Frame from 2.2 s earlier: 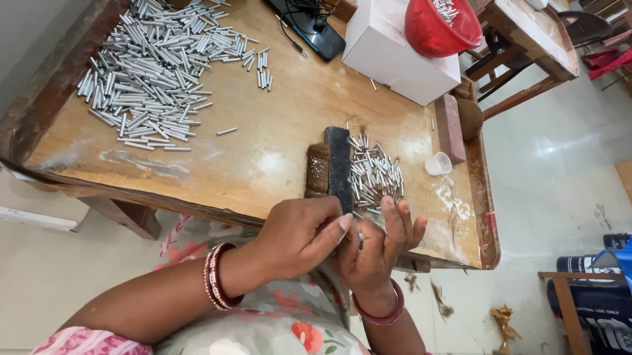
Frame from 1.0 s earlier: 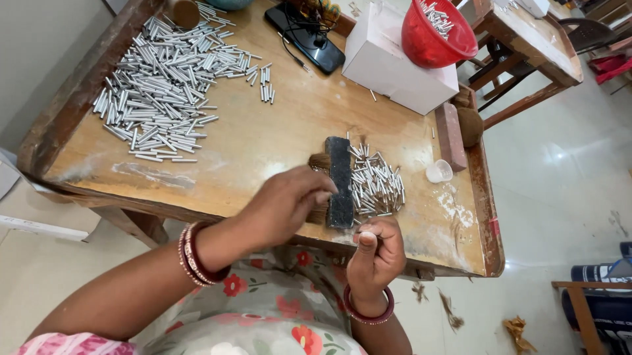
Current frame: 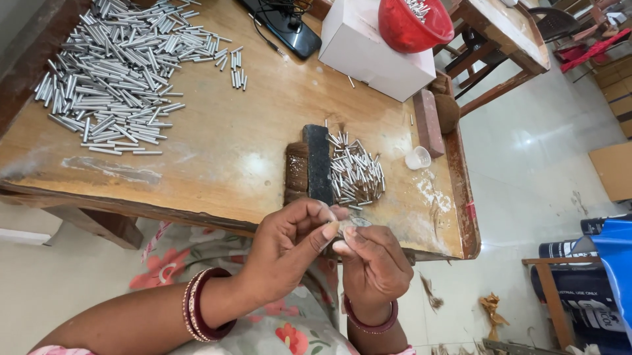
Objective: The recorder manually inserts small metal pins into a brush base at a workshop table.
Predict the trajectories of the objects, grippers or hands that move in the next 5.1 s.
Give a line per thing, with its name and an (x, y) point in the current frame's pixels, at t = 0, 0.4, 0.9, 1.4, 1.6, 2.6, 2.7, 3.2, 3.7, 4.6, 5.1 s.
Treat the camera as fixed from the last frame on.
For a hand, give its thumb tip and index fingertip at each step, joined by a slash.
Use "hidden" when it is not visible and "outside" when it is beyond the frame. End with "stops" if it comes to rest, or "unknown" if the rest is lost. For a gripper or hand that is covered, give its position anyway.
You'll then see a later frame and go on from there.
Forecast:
small silver metal tube: (338, 228) (341, 235) (342, 242) (340, 242) (339, 215) hidden hidden hidden hidden hidden hidden
left hand: (330, 230)/(333, 226) (330, 232)/(331, 231) (331, 236)/(336, 237) (328, 237)/(331, 240) (320, 212)/(322, 198) (273, 179)/(252, 138) (272, 189)/(263, 157) (295, 219)/(293, 208) (326, 226)/(315, 232) (169, 108)/(168, 106) (321, 213)/(322, 208)
right hand: (337, 237)/(351, 233) (345, 239)/(359, 237) (338, 243)/(351, 241) (337, 242)/(349, 241) (351, 213)/(356, 212) (304, 215)/(307, 208) (300, 213)/(302, 208) (308, 211)/(310, 208) (330, 228)/(337, 223) (344, 226)/(347, 222) (343, 234)/(341, 231)

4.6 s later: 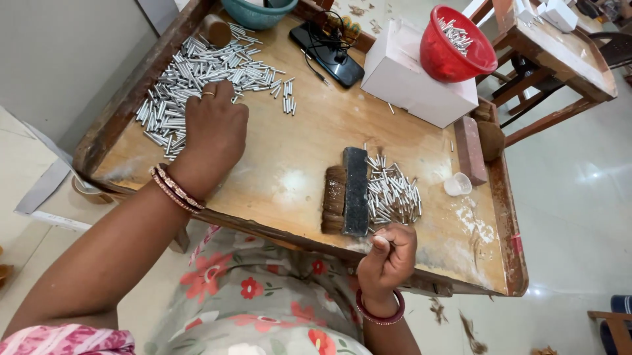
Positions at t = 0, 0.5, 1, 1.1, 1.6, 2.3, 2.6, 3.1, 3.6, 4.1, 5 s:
small silver metal tube: hidden hidden (374, 238) (374, 239) (374, 244) (372, 251) hidden hidden hidden hidden hidden
tuft of brown bristles: (373, 234) (370, 239) (380, 244) (380, 245) (382, 251) hidden hidden hidden hidden hidden hidden
left hand: (235, 123)/(234, 122) (359, 223)/(360, 219) (363, 227)/(365, 231) (362, 229)/(365, 231) (362, 239)/(367, 235) (363, 247)/(368, 248) (355, 223)/(350, 188) (356, 215)/(349, 171) (324, 210)/(321, 176) (334, 225)/(332, 215) (371, 234)/(362, 241)
right hand: (380, 238)/(382, 235) (378, 245)/(376, 243) (388, 251)/(389, 246) (385, 251)/(389, 247) (375, 256)/(392, 249) (374, 250)/(381, 249) (399, 208)/(403, 207) (365, 228)/(373, 224) (342, 217)/(346, 215) (345, 219)/(349, 215) (368, 239)/(374, 237)

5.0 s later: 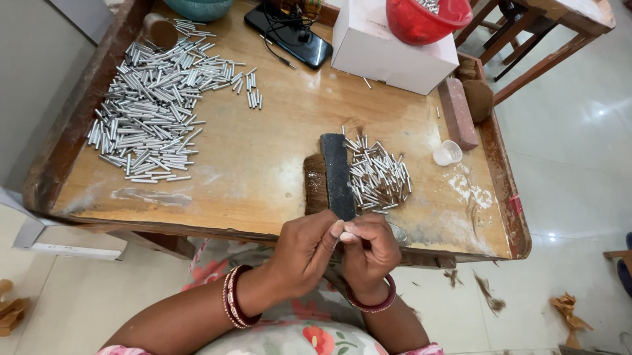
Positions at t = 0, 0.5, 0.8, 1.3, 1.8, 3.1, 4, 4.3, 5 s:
tuft of brown bristles: (343, 230) (368, 227) (368, 227) (367, 233) (362, 241) hidden hidden hidden hidden
left hand: (341, 228)/(334, 235) (195, 128)/(194, 127) (251, 143)/(250, 136) (345, 221)/(349, 222) (344, 229)/(350, 229) (331, 211)/(329, 191) (277, 193)/(260, 160) (313, 225)/(312, 205) (344, 226)/(331, 232)
right hand: (343, 230)/(351, 227) (380, 229)/(382, 225) (378, 230)/(380, 227) (375, 240)/(374, 233) (355, 239)/(368, 237) (379, 200)/(382, 194) (318, 216)/(322, 215) (324, 214)/(328, 209) (353, 226)/(356, 223)

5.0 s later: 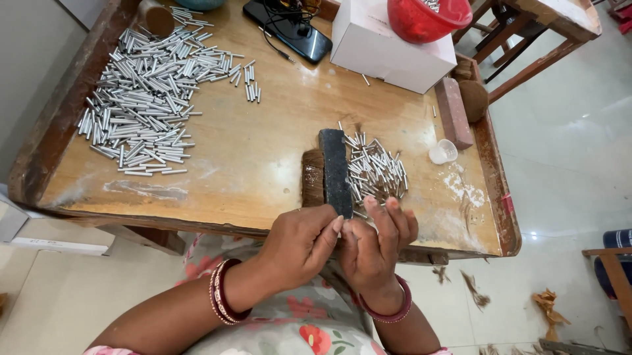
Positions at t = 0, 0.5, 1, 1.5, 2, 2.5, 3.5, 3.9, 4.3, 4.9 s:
small silver metal tube: hidden hidden hidden (361, 226) (362, 234) (360, 237) (354, 245) (349, 240) hidden hidden
tuft of brown bristles: (343, 225) (346, 234) (358, 231) (369, 232) (370, 240) (367, 242) hidden hidden hidden hidden
left hand: (341, 225)/(328, 231) (337, 228)/(327, 236) (189, 107)/(191, 98) (350, 218)/(352, 220) (347, 224)/(350, 224) (348, 235)/(351, 231) (341, 244)/(343, 241) (338, 239)/(342, 239) (320, 230)/(319, 161) (290, 186)/(269, 147)
right hand: (349, 225)/(352, 222) (349, 235)/(352, 232) (365, 233)/(365, 230) (379, 239)/(376, 234) (370, 240)/(382, 240) (366, 243)/(375, 241) (354, 247)/(364, 246) (347, 240)/(359, 243) (370, 201)/(380, 183) (322, 226)/(328, 219)

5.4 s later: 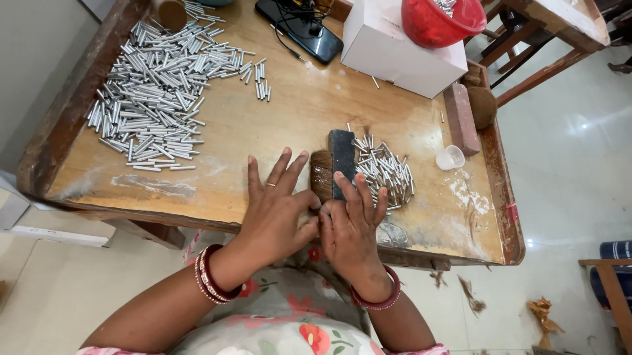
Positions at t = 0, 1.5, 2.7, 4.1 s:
tuft of brown bristles: hidden (340, 234) (367, 231) (368, 237)
left hand: (315, 222)/(313, 206) (340, 238)/(330, 246) (188, 93)/(182, 91) (344, 225)/(348, 223)
right hand: (323, 212)/(327, 210) (339, 241)/(344, 231) (381, 233)/(379, 230) (355, 251)/(379, 232)

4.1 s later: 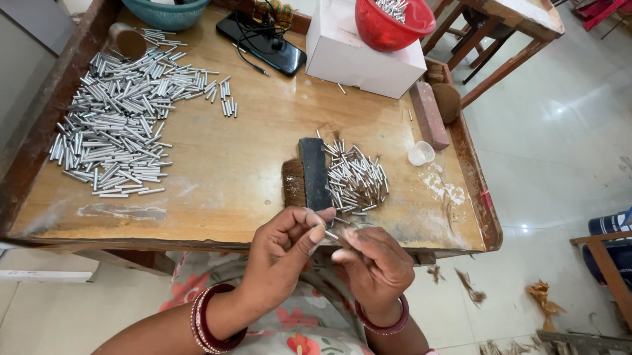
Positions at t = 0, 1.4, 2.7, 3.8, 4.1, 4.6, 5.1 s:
tuft of brown bristles: hidden hidden hidden (324, 237) (338, 231) stops
left hand: (317, 230)/(321, 228) (311, 225)/(312, 215) (290, 229)/(286, 217) (313, 234)/(309, 234) (164, 114)/(164, 107) (172, 117)/(166, 110) (320, 217)/(322, 217)
right hand: (329, 255)/(349, 233) (330, 229)/(335, 227) (299, 221)/(302, 217) (326, 236)/(330, 232) (347, 236)/(350, 230) (344, 236)/(348, 232) (348, 238)/(346, 234)

